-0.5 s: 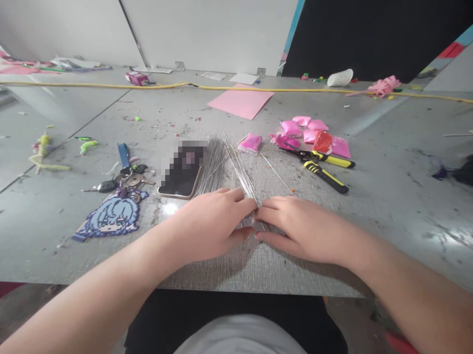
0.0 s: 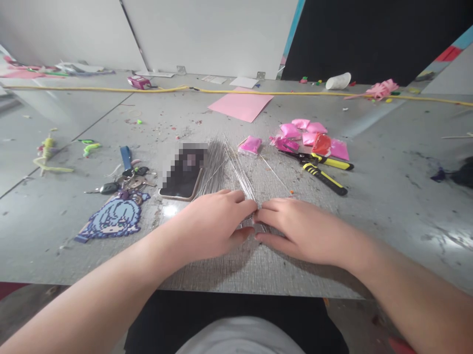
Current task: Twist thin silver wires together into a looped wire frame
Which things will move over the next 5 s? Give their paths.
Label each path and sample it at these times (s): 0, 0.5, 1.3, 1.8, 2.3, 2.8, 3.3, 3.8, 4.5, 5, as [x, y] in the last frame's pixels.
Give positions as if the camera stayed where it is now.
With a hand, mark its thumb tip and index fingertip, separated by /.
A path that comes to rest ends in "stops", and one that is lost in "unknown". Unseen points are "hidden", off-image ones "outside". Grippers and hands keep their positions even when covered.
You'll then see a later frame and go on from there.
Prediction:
looped silver wire frame: [248, 221] [248, 221] [251, 218] [247, 197] [246, 180] [245, 194] [246, 197] [245, 196] [249, 207] [250, 204]
left hand: [249, 231]/[247, 222] [250, 229]/[247, 222] [252, 225]/[248, 220] [263, 195]/[263, 186] [260, 173]/[259, 169] [259, 184]/[257, 184] [260, 189]/[258, 190] [257, 189]/[253, 192] [265, 195]/[264, 200] [265, 196]/[261, 199]
right hand: [260, 236]/[261, 232] [260, 236]/[261, 232] [261, 228]/[262, 228] [265, 195]/[268, 203] [276, 172]/[269, 175] [270, 185]/[266, 186] [268, 193]/[265, 192] [270, 192]/[268, 190] [275, 185]/[273, 188] [275, 187]/[271, 189]

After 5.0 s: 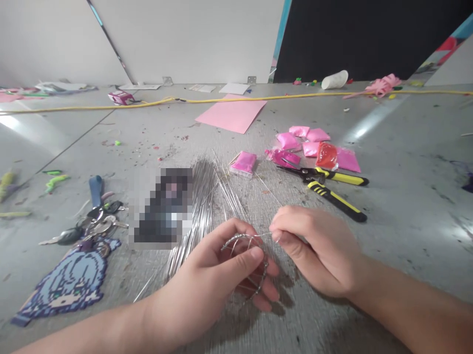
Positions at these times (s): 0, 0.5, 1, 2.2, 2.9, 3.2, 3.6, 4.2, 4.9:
looped silver wire frame: [243, 264] [241, 262] [241, 258] [245, 264] [238, 251] stops
left hand: [263, 247]/[259, 251] [264, 245]/[257, 249] [268, 244]/[256, 252] [270, 253]/[262, 260] [258, 239]/[259, 251] [258, 238]/[260, 247] [261, 238]/[257, 242] [259, 237]/[256, 248] [258, 239]/[252, 237]
right hand: [277, 237]/[270, 242] [268, 250]/[258, 256] [277, 247]/[287, 268] [284, 258]/[304, 259] [268, 230]/[280, 238] [273, 225]/[277, 239] [272, 223]/[276, 238] [267, 245]/[272, 260] [267, 249]/[279, 270]

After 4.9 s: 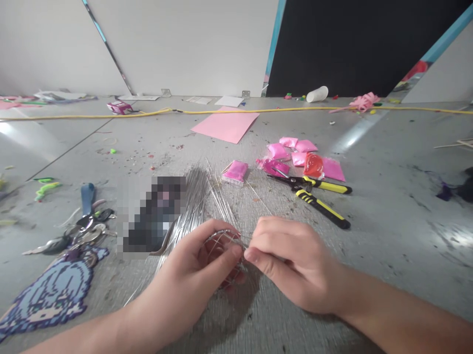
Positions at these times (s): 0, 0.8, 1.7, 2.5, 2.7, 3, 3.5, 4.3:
looped silver wire frame: [224, 258] [223, 259] [223, 260] [222, 263] [224, 265] [223, 266] [229, 274] [223, 262]
left hand: [244, 246]/[240, 244] [247, 248]/[241, 249] [246, 245]/[239, 238] [246, 245]/[240, 238] [248, 246]/[243, 240] [244, 247]/[238, 232] [244, 248]/[239, 253] [243, 242]/[239, 254]
right hand: [251, 254]/[262, 276] [253, 247]/[265, 272] [248, 245]/[252, 263] [249, 240]/[251, 258] [250, 248]/[249, 261] [247, 254]/[244, 264] [242, 251]/[269, 267] [239, 261]/[271, 273]

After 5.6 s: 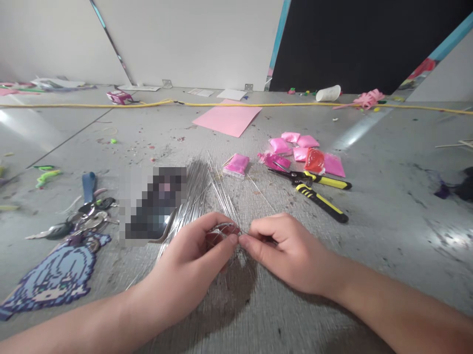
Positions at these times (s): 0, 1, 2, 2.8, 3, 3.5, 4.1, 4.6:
looped silver wire frame: [223, 248] [228, 258] [223, 259] [220, 251] [223, 257] [223, 253] stops
left hand: [240, 234]/[238, 244] [241, 258]/[242, 260] [243, 235]/[231, 242] [245, 234]/[230, 239] [244, 230]/[231, 242] [250, 254]/[238, 249] [250, 245]/[235, 247] [247, 241]/[232, 247]
right hand: [241, 242]/[269, 257] [240, 248]/[265, 260] [241, 252]/[262, 265] [245, 239]/[276, 252] [244, 243]/[263, 260] [248, 253]/[282, 265] [248, 245]/[271, 257] [250, 252]/[282, 261]

